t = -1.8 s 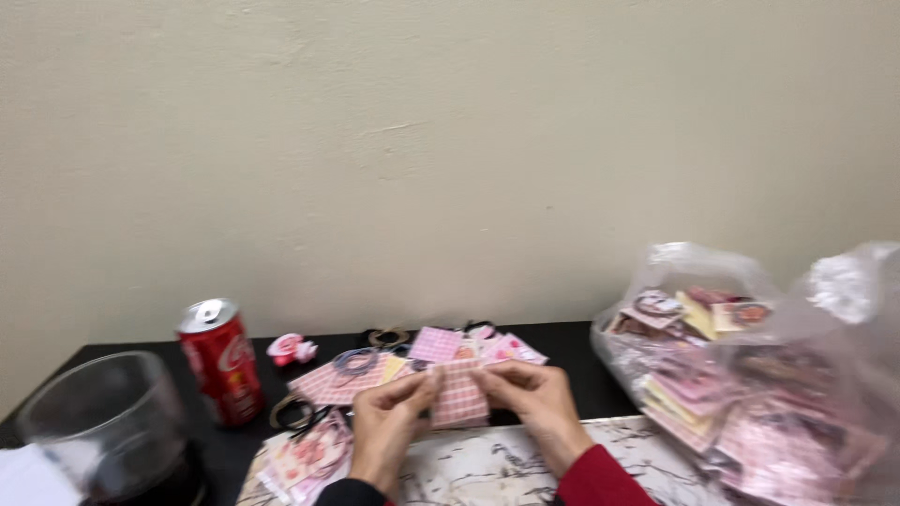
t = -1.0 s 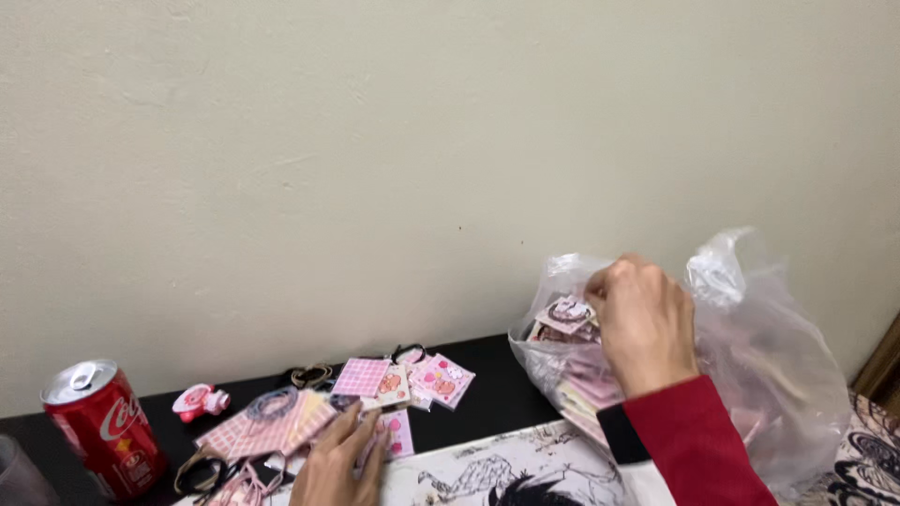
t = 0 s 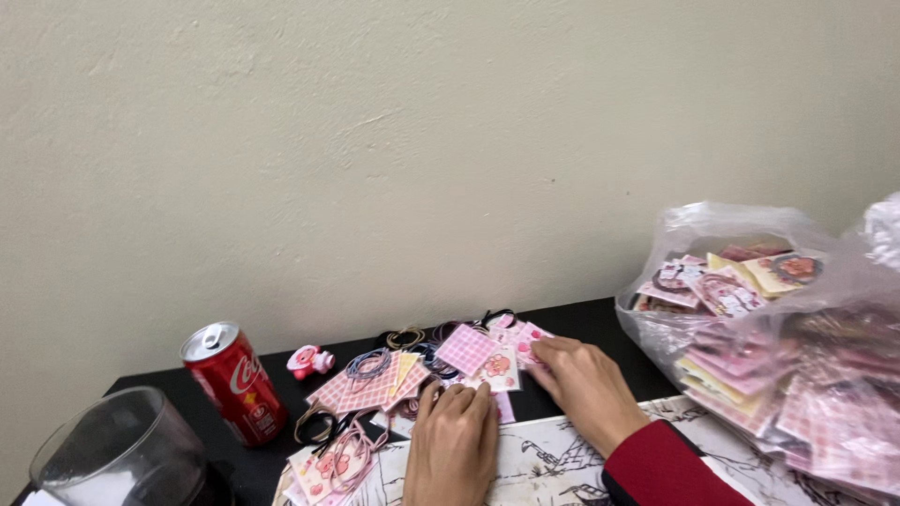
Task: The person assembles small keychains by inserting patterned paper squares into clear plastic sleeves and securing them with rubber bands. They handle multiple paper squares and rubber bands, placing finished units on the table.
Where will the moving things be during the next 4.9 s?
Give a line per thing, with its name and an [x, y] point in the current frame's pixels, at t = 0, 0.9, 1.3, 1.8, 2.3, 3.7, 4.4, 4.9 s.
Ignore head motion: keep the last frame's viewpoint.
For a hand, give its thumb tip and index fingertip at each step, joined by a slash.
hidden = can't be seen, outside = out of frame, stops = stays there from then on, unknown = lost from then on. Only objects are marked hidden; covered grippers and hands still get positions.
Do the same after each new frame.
pink checkered card sleeve: [467, 349] [486, 368] [485, 362] [487, 351] [485, 369] [485, 388] [482, 398] [446, 384]
yellow checkered card sleeve: [496, 368] hidden hidden [434, 339] [481, 348] stops
pink strawberry cartoon card sleeve: [527, 342] hidden hidden [411, 330] stops
left hand: [497, 406]/[492, 390] [473, 371]/[473, 348] [479, 372]/[468, 344] [455, 358]/[450, 352] [475, 371]/[469, 356] [483, 387]/[482, 364] [474, 391]/[475, 373] [453, 388]/[438, 353]
right hand: [525, 367]/[533, 351] [489, 366]/[485, 352] [489, 374]/[499, 323] [497, 370]/[500, 328] [489, 367]/[485, 335] [487, 378]/[488, 359] [497, 369]/[494, 359] [509, 350]/[505, 340]

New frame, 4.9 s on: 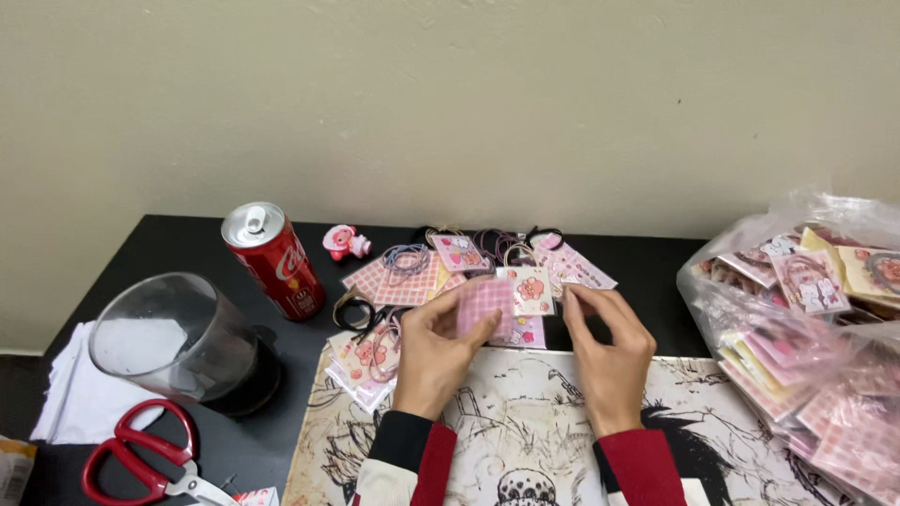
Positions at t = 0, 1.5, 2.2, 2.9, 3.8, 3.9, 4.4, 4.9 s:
pink checkered card sleeve: [485, 306] [465, 316] [467, 316] [503, 325] [486, 325] [483, 322] [510, 314] [507, 312]
dark mauve elastic bands: hidden [557, 310] [563, 311] [537, 305] [508, 299] [507, 299] [548, 306] hidden
left hand: [499, 322]/[486, 279] [492, 313]/[479, 297] [496, 317]/[476, 294] [534, 347]/[504, 294] [535, 346]/[514, 302] [533, 340]/[512, 299] [529, 326]/[511, 296] [518, 324]/[505, 300]
right hand: [565, 299]/[563, 287] [557, 296]/[555, 286] [557, 331]/[565, 322] [516, 320]/[525, 304] [520, 322]/[519, 324] [519, 318]/[513, 315] [533, 314]/[532, 304] [531, 321]/[524, 317]

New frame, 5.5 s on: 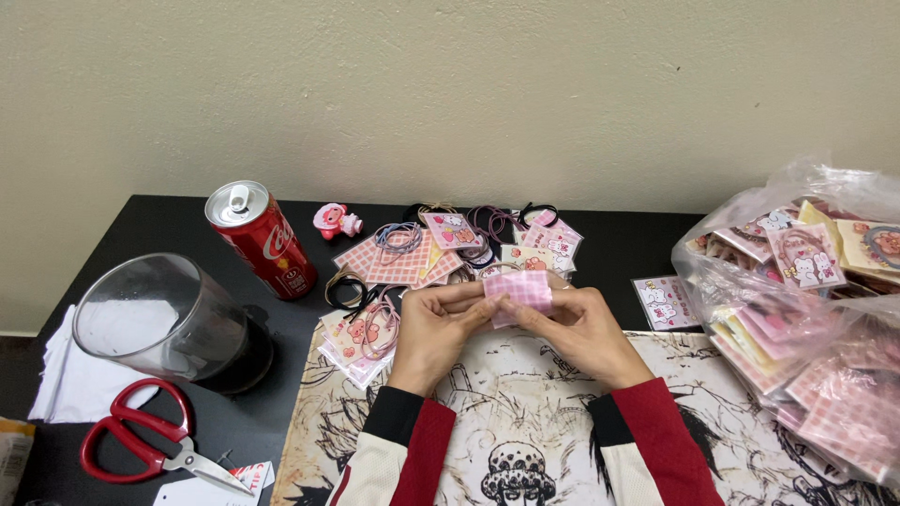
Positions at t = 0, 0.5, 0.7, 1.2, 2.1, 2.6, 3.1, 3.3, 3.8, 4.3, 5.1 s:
pink checkered card sleeve: [517, 295] [513, 279] [521, 300] [511, 294] [515, 293] [517, 293] [517, 293] [517, 293] [514, 291] [496, 304] [782, 200]
left hand: [500, 302]/[494, 283] [511, 298]/[488, 253] [531, 310]/[518, 274] [521, 298]/[513, 282] [524, 299]/[516, 281] [525, 296]/[517, 282] [529, 297]/[523, 281] [521, 288]/[518, 279] [502, 272]/[508, 271] [512, 279]/[502, 273] [509, 306]/[512, 285]
right hand: [504, 312]/[496, 301] [544, 276]/[568, 228] [541, 279]/[553, 245] [554, 253]/[536, 269] [540, 278]/[543, 270] [542, 275]/[546, 267] [541, 274]/[546, 265] [540, 274]/[546, 265] [539, 278]/[539, 271] [526, 289]/[523, 284] [831, 210]/[862, 199]

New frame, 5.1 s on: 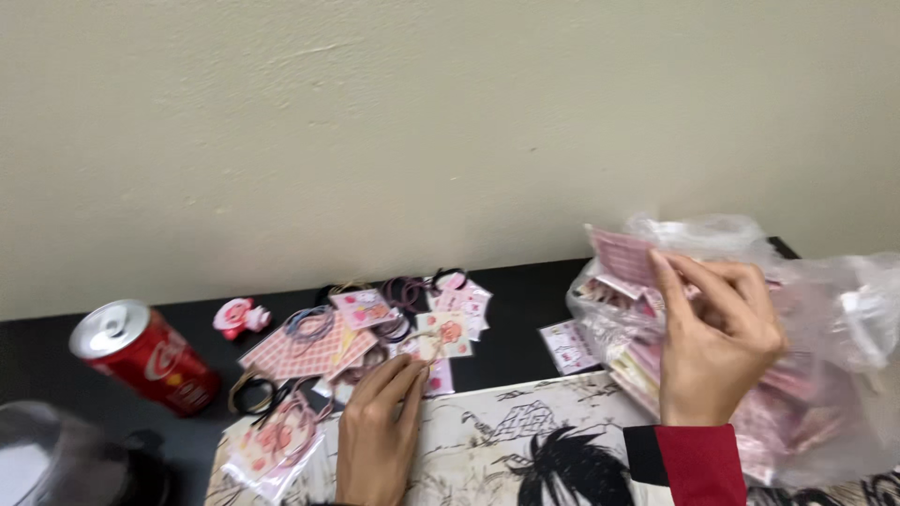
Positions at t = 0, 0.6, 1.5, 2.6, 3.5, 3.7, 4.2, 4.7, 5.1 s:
pink checkered card sleeve: [626, 257] [645, 264] [633, 278] stops
yellow checkered card sleeve: [443, 335] [443, 335] [432, 342] [389, 359] [412, 362] [412, 365] [419, 365] [429, 365] [408, 363]
dark mauve elastic bands: hidden [644, 262] [633, 277] stops
beige elastic bands: [419, 347] [419, 347] [426, 350] [459, 359] [427, 388] [435, 389] [447, 388] [440, 384] [446, 389]
left hand: [423, 383]/[424, 361] [439, 387]/[428, 356] [435, 387]/[434, 359] [387, 366]/[384, 350] [414, 380]/[413, 356] [413, 375]/[414, 351] [419, 382]/[426, 360] [429, 381]/[430, 350] [418, 375]/[408, 348]
right hand: [660, 261]/[678, 251] [667, 276]/[685, 253] [440, 360]/[437, 333] [434, 352]/[427, 325] [424, 370]/[419, 354] [422, 382]/[412, 359] [430, 378]/[419, 356] [441, 373]/[431, 355] [421, 377]/[416, 356]

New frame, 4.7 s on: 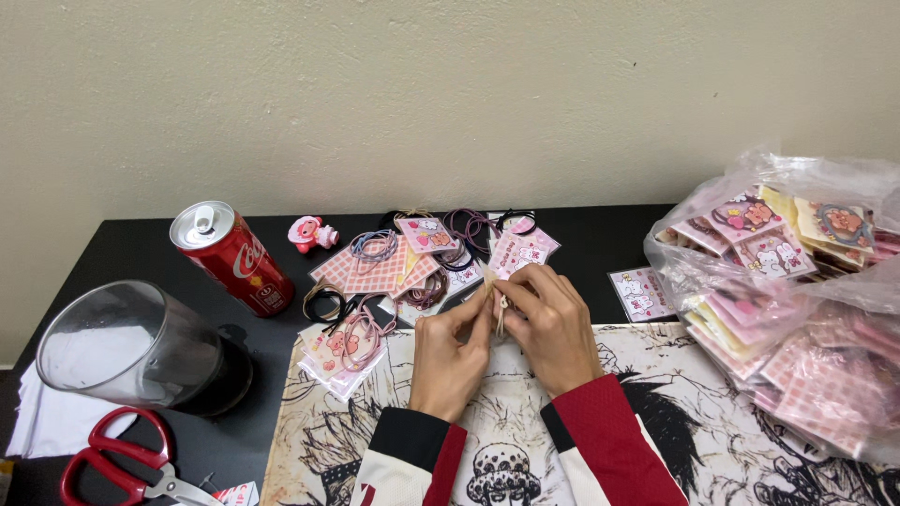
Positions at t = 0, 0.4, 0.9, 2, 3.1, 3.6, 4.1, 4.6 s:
yellow checkered card sleeve: [492, 292] [472, 288] [480, 293] [447, 286] [451, 298] [464, 303] stops
beige elastic bands: [501, 313] [508, 318] [505, 321] [537, 317] [505, 300] [512, 302] [501, 301] [514, 302]
left hand: [494, 306]/[497, 276] [483, 299]/[473, 274] [488, 297]/[484, 274] [467, 293]/[466, 292] [476, 307]/[464, 294] [482, 299]/[483, 289] [493, 303]/[471, 285] [496, 300]/[480, 292]
right hand: [505, 301]/[496, 282] [486, 301]/[484, 279] [493, 298]/[491, 283] [498, 307]/[500, 286] [473, 299]/[484, 279] [492, 292]/[500, 284] [492, 295]/[496, 280] [532, 281]/[494, 295]

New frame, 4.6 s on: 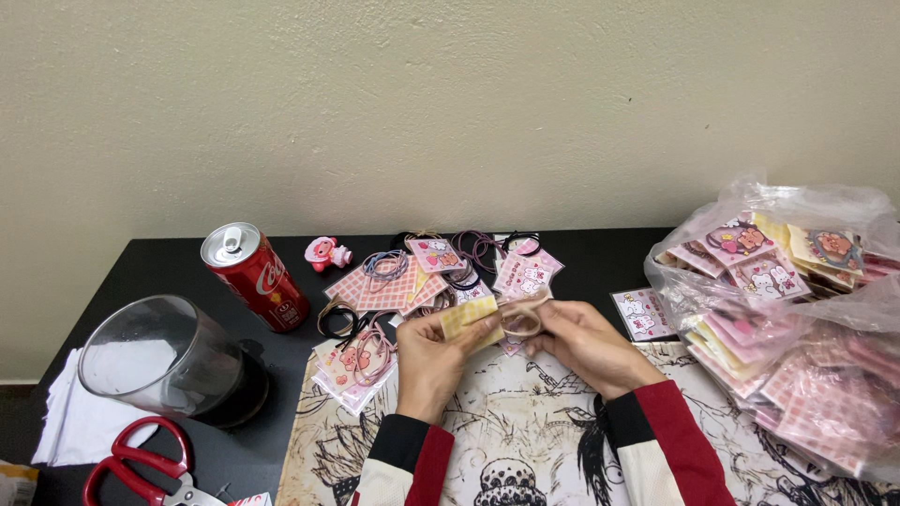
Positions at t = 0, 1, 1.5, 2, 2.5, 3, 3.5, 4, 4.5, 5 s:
yellow checkered card sleeve: [471, 320] [474, 330] [481, 331] [498, 307] [489, 305] [494, 319] [492, 307] stops
left hand: [503, 317]/[488, 309] [508, 341]/[497, 316] [512, 342]/[502, 312] [491, 325]/[485, 302] [480, 316]/[476, 299] [494, 320]/[494, 301] [490, 319]/[488, 294] [495, 319]/[495, 295] [494, 317]/[493, 295] [480, 302]/[490, 296]
right hand: [537, 299]/[501, 312] [516, 329]/[496, 324] [493, 337]/[487, 325] [493, 321]/[482, 312] [506, 332]/[495, 299] [519, 299]/[524, 262] [537, 281]/[520, 287] [528, 294]/[524, 284] [524, 291]/[530, 274] [523, 299]/[519, 294]

